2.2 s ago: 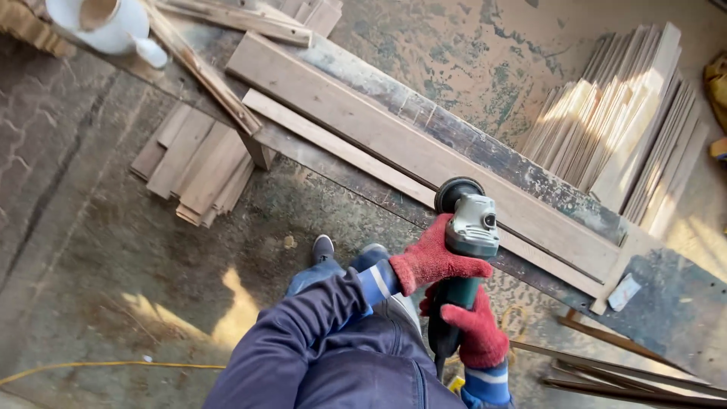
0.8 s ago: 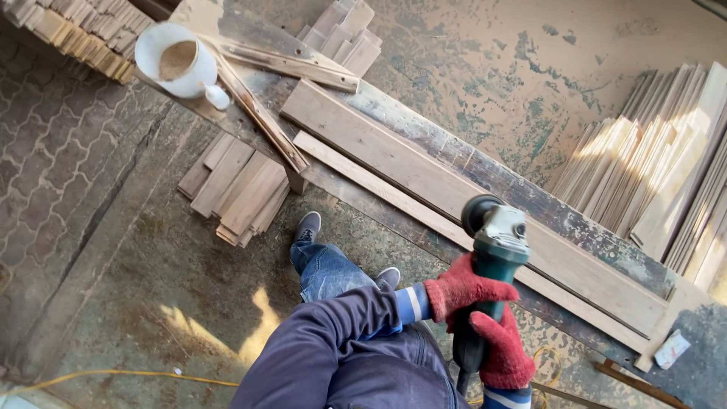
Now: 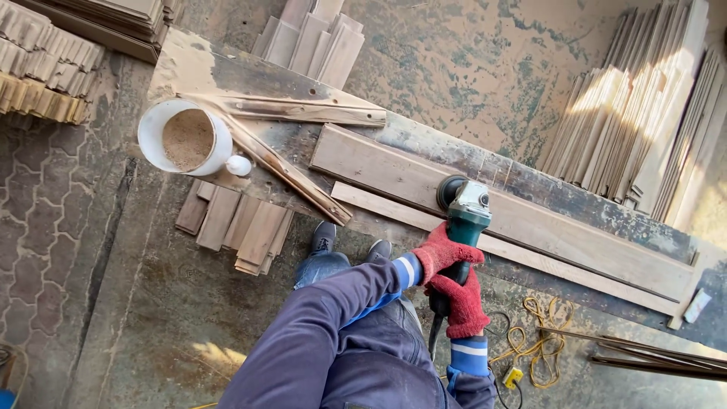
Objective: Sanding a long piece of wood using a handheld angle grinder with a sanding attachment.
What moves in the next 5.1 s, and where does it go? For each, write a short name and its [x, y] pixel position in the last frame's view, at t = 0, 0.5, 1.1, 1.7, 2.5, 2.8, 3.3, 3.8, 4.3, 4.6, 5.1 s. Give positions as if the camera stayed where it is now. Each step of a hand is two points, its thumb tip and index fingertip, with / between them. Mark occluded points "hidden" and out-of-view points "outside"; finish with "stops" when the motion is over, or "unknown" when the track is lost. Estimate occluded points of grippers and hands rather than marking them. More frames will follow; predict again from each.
teal and silver angle grinder: [462, 233] [452, 224] [398, 206] [354, 187] [447, 221] [499, 241] [495, 247] [390, 215] [338, 211] [357, 205] [353, 194]
left hand: [478, 258]/[467, 232] [478, 248]/[456, 220] [424, 222]/[407, 202] [382, 199]/[367, 183] [467, 234]/[448, 216] [523, 262]/[502, 238] [520, 271]/[499, 245] [413, 229]/[399, 213] [363, 214]/[352, 205] [377, 207]/[368, 198] [375, 194]/[366, 185]
right hand: [438, 280]/[446, 263] [427, 275]/[442, 264] [380, 262]/[396, 250] [340, 241]/[356, 229] [428, 271]/[443, 261] [474, 285]/[488, 275] [468, 292]/[482, 283] [375, 269]/[392, 258] [329, 269]/[348, 249] [348, 260]/[365, 247] [343, 249]/[360, 237]

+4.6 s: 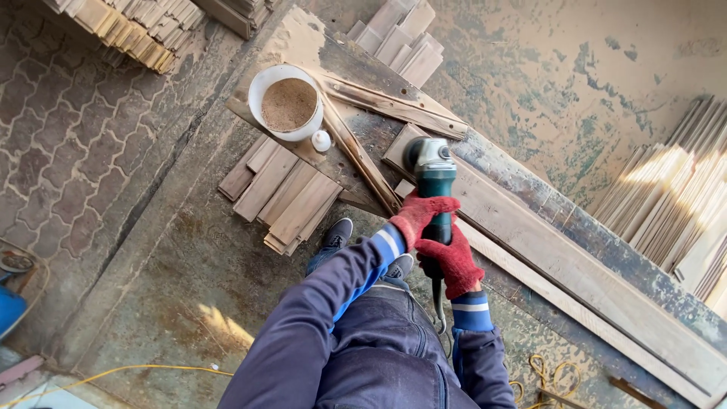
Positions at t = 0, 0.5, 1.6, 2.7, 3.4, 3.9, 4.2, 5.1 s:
teal and silver angle grinder: [434, 193] [434, 181] [486, 211] [460, 186] [490, 227] [490, 228] [534, 257] [421, 196]
left hand: [453, 200]/[441, 191] [455, 187]/[442, 178] [508, 226]/[492, 212] [483, 197]/[469, 188] [511, 245]/[495, 228] [514, 242]/[497, 228] [550, 277]/[534, 256] [445, 203]/[431, 196]
right hand: [415, 242]/[431, 235] [415, 229]/[431, 223] [459, 254]/[475, 251] [438, 232]/[454, 229] [462, 266]/[477, 265] [462, 270]/[477, 268] [495, 285]/[505, 289] [403, 248]/[420, 241]

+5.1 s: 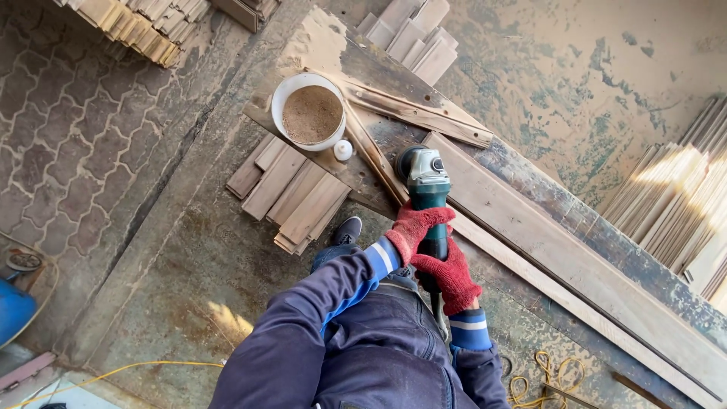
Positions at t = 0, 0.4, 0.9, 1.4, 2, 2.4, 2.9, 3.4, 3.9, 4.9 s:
teal and silver angle grinder: [428, 204] [463, 226] [445, 213] [502, 232] [471, 199] [481, 209] [475, 203] [533, 257] [462, 195] [580, 296]
left hand: [453, 212]/[439, 204] [483, 242]/[470, 228] [472, 225]/[454, 216] [524, 248]/[509, 231] [492, 211]/[476, 201] [504, 222]/[488, 210] [498, 218]/[483, 206] [553, 274]/[542, 261] [484, 209]/[469, 196] [595, 314]/[576, 292]
right hand: [411, 258]/[427, 251] [430, 273]/[446, 270] [428, 267]/[445, 258] [470, 273]/[480, 270] [447, 248]/[462, 245] [453, 253]/[468, 253] [450, 251]/[465, 249] [495, 293]/[498, 285] [435, 241]/[450, 239] [555, 320]/[555, 318]

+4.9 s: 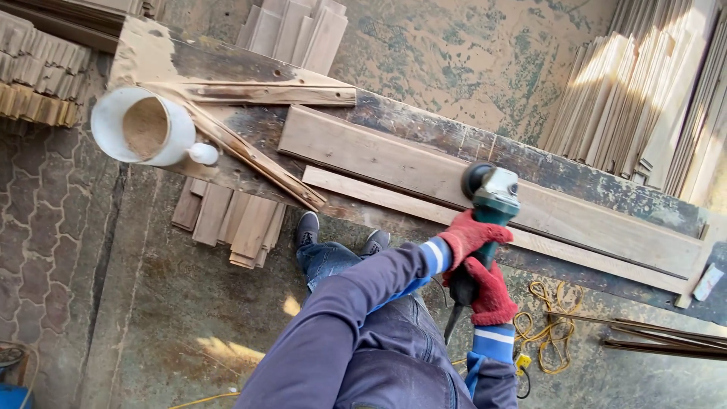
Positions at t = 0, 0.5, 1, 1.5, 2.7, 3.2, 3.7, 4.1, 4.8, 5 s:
teal and silver angle grinder: [487, 223] [467, 217] [344, 194] [347, 194] [323, 190] [336, 193] [443, 226] [347, 171] [472, 214] [510, 231]
left hand: [507, 236]/[493, 219] [485, 231]/[471, 213] [372, 199]/[363, 190] [376, 196]/[366, 188] [354, 193]/[345, 184] [364, 194]/[355, 188] [458, 241]/[451, 229] [374, 173]/[362, 167] [494, 228]/[478, 213] [527, 249]/[511, 233]
right hand: [462, 257]/[467, 254] [449, 255]/[453, 251] [325, 246]/[339, 236] [327, 249]/[343, 239] [306, 247]/[323, 235] [321, 248]/[338, 236] [431, 267]/[428, 257] [336, 222]/[352, 215] [448, 256]/[456, 255] [479, 268]/[485, 267]

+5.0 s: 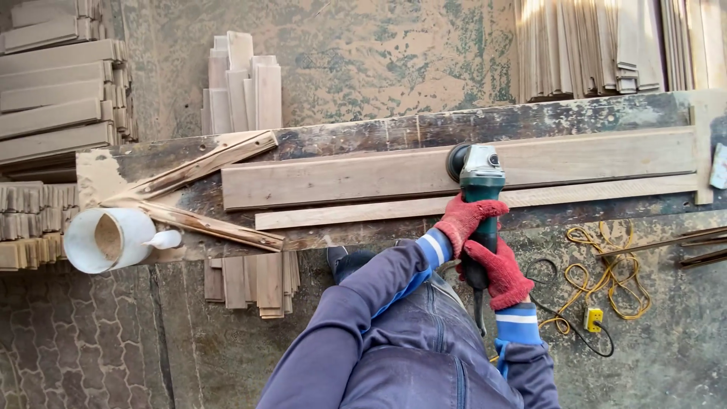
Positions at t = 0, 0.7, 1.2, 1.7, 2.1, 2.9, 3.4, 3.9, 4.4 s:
teal and silver angle grinder: [479, 197] [375, 202] [468, 188] [413, 194] [513, 189] [508, 193] [517, 187] [481, 190] [508, 192]
left hand: [503, 208]/[486, 198] [398, 197]/[388, 196] [491, 191]/[474, 186] [440, 190]/[424, 192] [540, 196]/[519, 187] [536, 201]/[514, 192] [540, 193]/[519, 186] [515, 195]/[493, 190] [540, 200]/[514, 191]
right hand: [456, 244]/[468, 241] [373, 248]/[389, 232] [463, 232]/[473, 228] [423, 240]/[434, 228] [491, 230]/[500, 229] [493, 236]/[501, 232] [499, 231]/[507, 227] [477, 238]/[485, 229] [487, 237]/[496, 230]

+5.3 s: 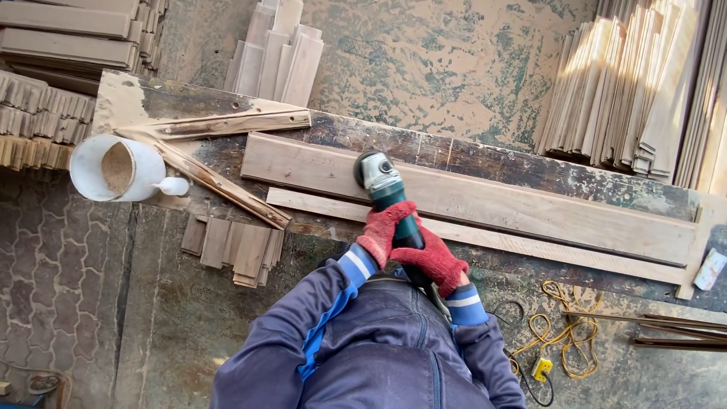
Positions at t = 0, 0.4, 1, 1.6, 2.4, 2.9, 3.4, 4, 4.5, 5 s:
teal and silver angle grinder: [392, 204] [488, 229] [490, 224] [354, 190] [523, 236] [425, 217] [470, 224] [477, 245] [521, 254] [478, 242]
left hand: [414, 205]/[400, 201] [515, 236]/[497, 225] [522, 236]/[500, 221] [378, 184]/[369, 185] [556, 250]/[527, 233] [450, 221]/[438, 214] [497, 237]/[482, 225] [508, 260]/[489, 246] [546, 270]/[524, 251] [510, 260]/[493, 246]
right hand: [383, 257]/[398, 240] [469, 275]/[480, 269] [465, 271]/[476, 265] [343, 243]/[363, 229] [493, 274]/[501, 270] [411, 269]/[425, 253] [449, 273]/[461, 260] [456, 289]/[466, 277] [488, 291]/[495, 283] [459, 286]/[468, 277]

